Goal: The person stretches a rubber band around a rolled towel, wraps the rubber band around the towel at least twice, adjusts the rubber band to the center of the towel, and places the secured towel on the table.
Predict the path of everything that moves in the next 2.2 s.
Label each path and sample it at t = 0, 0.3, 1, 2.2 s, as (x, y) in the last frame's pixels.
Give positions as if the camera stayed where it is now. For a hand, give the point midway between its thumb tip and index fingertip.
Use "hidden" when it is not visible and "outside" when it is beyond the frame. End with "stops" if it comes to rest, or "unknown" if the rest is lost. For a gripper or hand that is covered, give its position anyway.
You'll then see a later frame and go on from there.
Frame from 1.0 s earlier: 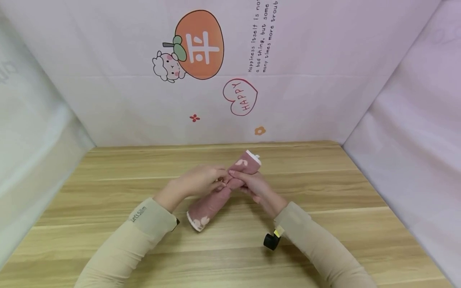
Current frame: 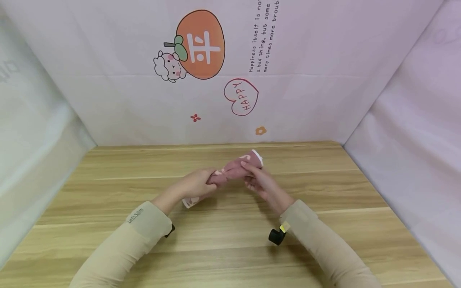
rolled pink towel: (224, 176) (219, 174) (220, 181) (219, 192)
thin rubber band: (225, 175) (222, 174) (222, 181) (219, 192)
left hand: (222, 181) (217, 181) (217, 185) (202, 194)
right hand: (248, 165) (255, 161) (244, 182) (249, 195)

